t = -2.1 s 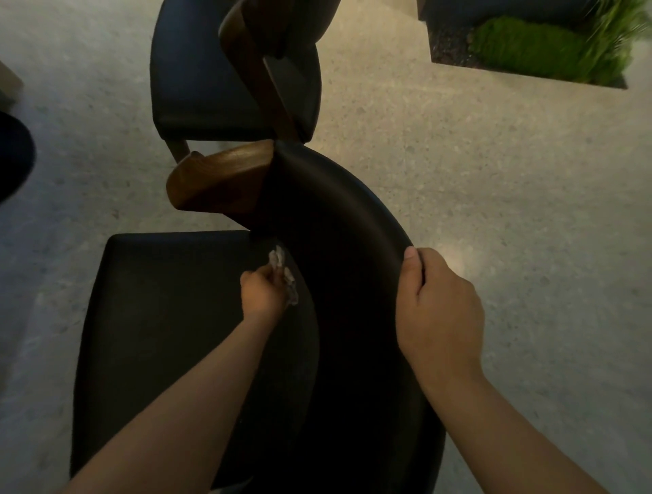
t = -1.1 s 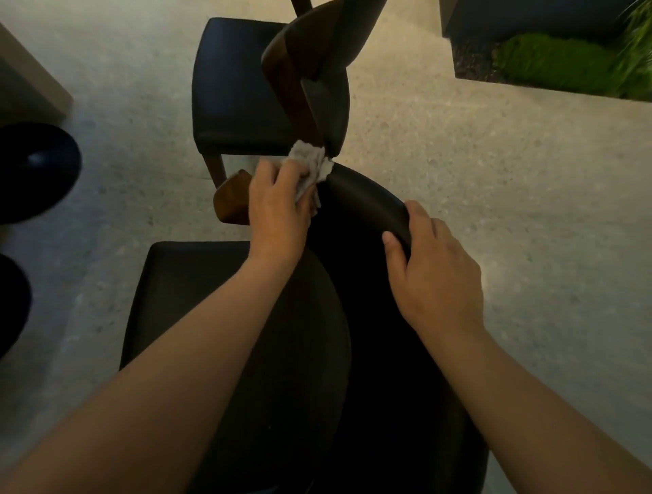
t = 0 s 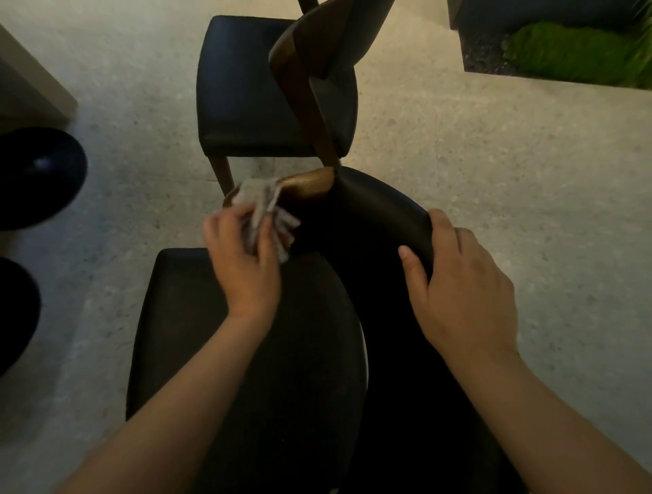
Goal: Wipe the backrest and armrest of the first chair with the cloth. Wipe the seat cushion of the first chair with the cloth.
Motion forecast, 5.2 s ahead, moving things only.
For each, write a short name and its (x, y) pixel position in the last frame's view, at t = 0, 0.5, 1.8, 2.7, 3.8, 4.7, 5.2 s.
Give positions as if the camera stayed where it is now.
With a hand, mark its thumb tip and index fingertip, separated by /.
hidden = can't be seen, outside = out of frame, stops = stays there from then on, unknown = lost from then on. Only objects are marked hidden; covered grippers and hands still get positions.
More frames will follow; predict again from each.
crumpled grey cloth: (263, 212) (303, 232) (276, 310) outside (212, 366) (309, 274) (306, 267)
left hand: (264, 220)/(258, 209) (308, 247)/(300, 224) (268, 305)/(260, 284) outside/(332, 467) (91, 393)/(105, 368) (221, 369)/(209, 299) (223, 368)/(211, 299)
right hand: (406, 245)/(434, 211) (406, 248)/(436, 213) (422, 249)/(440, 211) outside/(383, 424) (206, 369)/(225, 322) (311, 272)/(317, 260) (304, 271)/(312, 257)

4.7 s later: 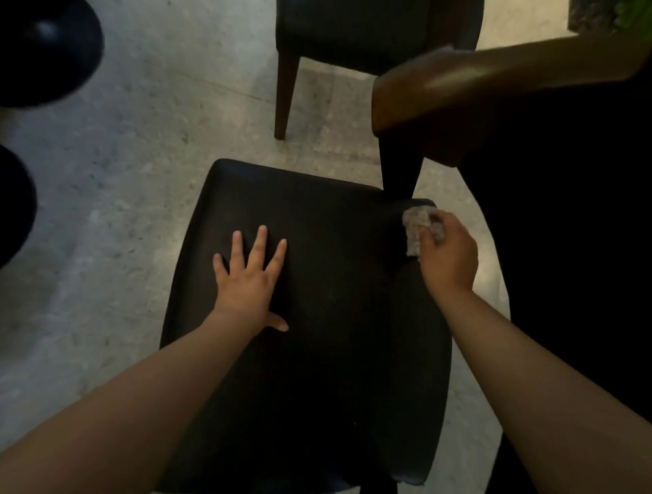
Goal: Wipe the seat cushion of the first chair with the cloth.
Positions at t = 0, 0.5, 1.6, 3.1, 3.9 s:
crumpled grey cloth: (421, 227) (405, 218) (425, 209) (368, 235) (362, 191)
right hand: (427, 224)/(434, 210) (403, 222)/(414, 206) (415, 200)/(417, 191) (365, 248)/(360, 223) (357, 201)/(352, 177)

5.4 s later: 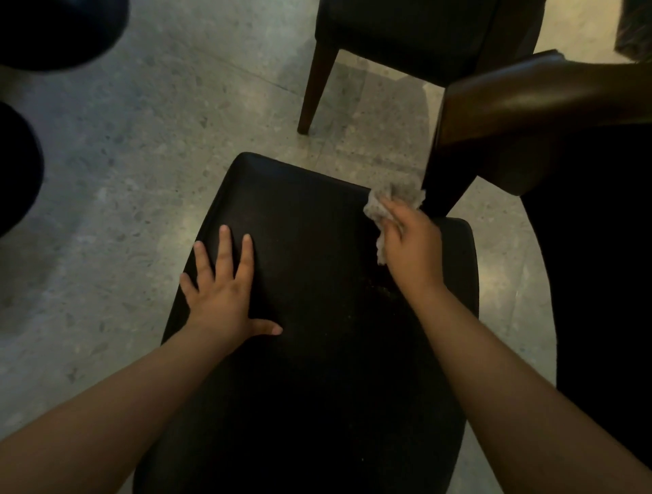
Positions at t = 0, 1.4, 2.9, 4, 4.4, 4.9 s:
crumpled grey cloth: (390, 210) (357, 204) (314, 239) (294, 221) (299, 179) (295, 193)
left hand: (283, 330)/(247, 232) (283, 331)/(247, 234) (269, 308)/(200, 232) (258, 306)/(200, 233) stops
right hand: (390, 217)/(383, 191) (352, 210)/(350, 185) (314, 251)/(302, 225) (292, 233)/(281, 211) (280, 171)/(287, 166) (290, 184)/(287, 172)

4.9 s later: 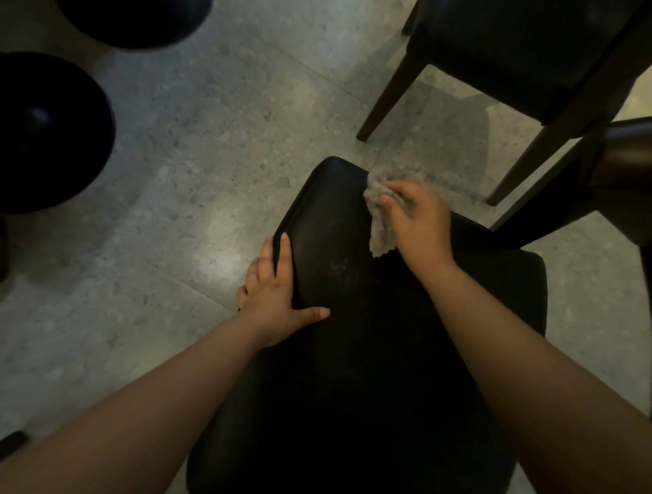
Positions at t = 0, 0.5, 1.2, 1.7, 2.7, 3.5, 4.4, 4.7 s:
crumpled grey cloth: (385, 206) (365, 208) (354, 184) (343, 168) (310, 210) (391, 251) (516, 375) (541, 343)
left hand: (328, 309)/(282, 230) (309, 299)/(260, 247) (307, 299)/(262, 246) (307, 297)/(261, 245) (311, 297)/(266, 250) (316, 310)/(266, 246) (379, 390)/(385, 309) (377, 386)/(384, 307)
right hand: (383, 196)/(380, 183) (365, 201)/(360, 186) (351, 170)/(347, 157) (338, 160)/(332, 147) (306, 207)/(290, 197) (390, 239)/(382, 221) (526, 355)/(530, 338) (556, 328)/(556, 317)

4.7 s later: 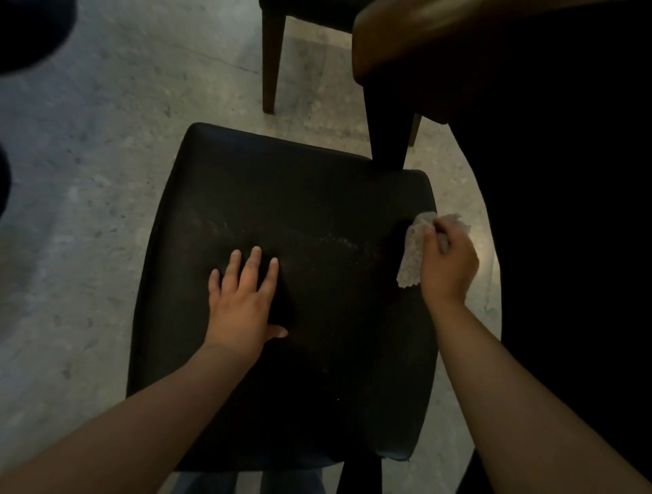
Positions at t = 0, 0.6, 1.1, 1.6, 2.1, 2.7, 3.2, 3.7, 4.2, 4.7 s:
crumpled grey cloth: (423, 244) (405, 263) (374, 278) (433, 249) (417, 246) (405, 218) (371, 250) (337, 274) (336, 239) (327, 239)
left hand: (287, 324)/(274, 251) (287, 324)/(274, 251) (285, 325)/(275, 251) (285, 323)/(275, 250) (286, 323)/(275, 251) (285, 324)/(275, 251) (286, 323)/(274, 251) (285, 324)/(274, 251) (277, 334)/(259, 257) (254, 337)/(215, 259)
right hand: (428, 227)/(431, 218) (409, 251)/(407, 239) (371, 271)/(369, 256) (424, 252)/(434, 235) (414, 239)/(429, 221) (405, 217)/(408, 192) (377, 253)/(367, 227) (340, 283)/(324, 256) (331, 259)/(323, 232) (321, 256)/(317, 228)

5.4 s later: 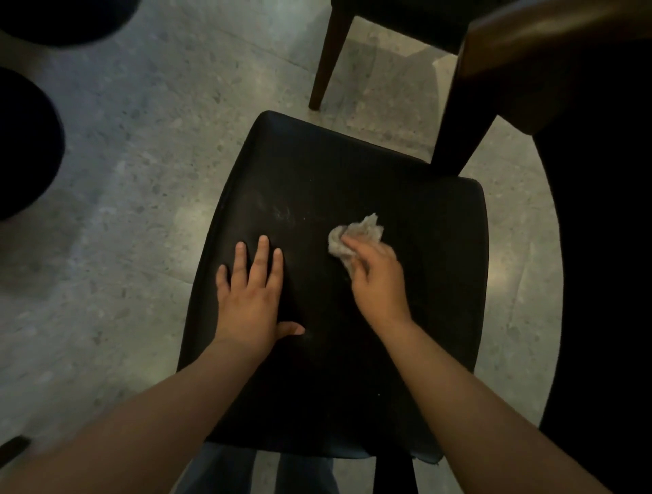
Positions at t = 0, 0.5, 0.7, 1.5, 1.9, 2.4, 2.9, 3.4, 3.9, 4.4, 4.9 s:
crumpled grey cloth: (354, 240) (355, 229) (344, 255) (351, 197) (341, 219) (315, 237) (297, 222) (292, 199) (292, 187) (271, 180) (266, 180)
left hand: (305, 322)/(276, 242) (280, 318)/(242, 239) (276, 323)/(235, 241) (276, 319)/(235, 240) (275, 319)/(234, 241) (275, 318)/(233, 240) (275, 318)/(233, 240) (276, 321)/(233, 240) (240, 321)/(209, 250) (240, 319)/(208, 250) (240, 320)/(202, 256)
right hand: (352, 257)/(341, 230) (352, 245)/(348, 217) (351, 257)/(340, 231) (349, 202)/(345, 176) (347, 223)/(338, 197) (321, 239)/(306, 213) (293, 232)/(285, 216) (289, 215)/(279, 196) (285, 200)/(280, 181) (265, 193)/(258, 172) (261, 180)/(254, 160)

